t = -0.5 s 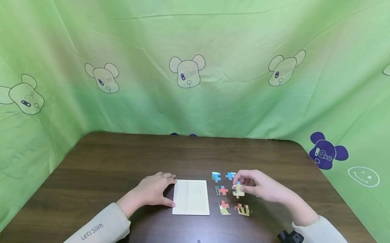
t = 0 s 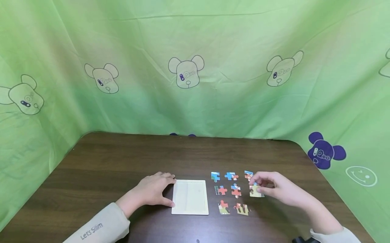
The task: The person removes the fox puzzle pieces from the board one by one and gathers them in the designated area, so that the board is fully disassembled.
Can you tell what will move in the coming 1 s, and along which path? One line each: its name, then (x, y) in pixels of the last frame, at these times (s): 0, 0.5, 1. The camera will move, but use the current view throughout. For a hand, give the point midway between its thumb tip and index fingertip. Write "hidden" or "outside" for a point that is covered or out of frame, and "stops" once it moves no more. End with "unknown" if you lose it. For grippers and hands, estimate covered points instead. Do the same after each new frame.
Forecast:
yellow-green corner puzzle piece: (255, 191) (263, 202) (263, 208)
right hand: (264, 188) (272, 198) (271, 204)

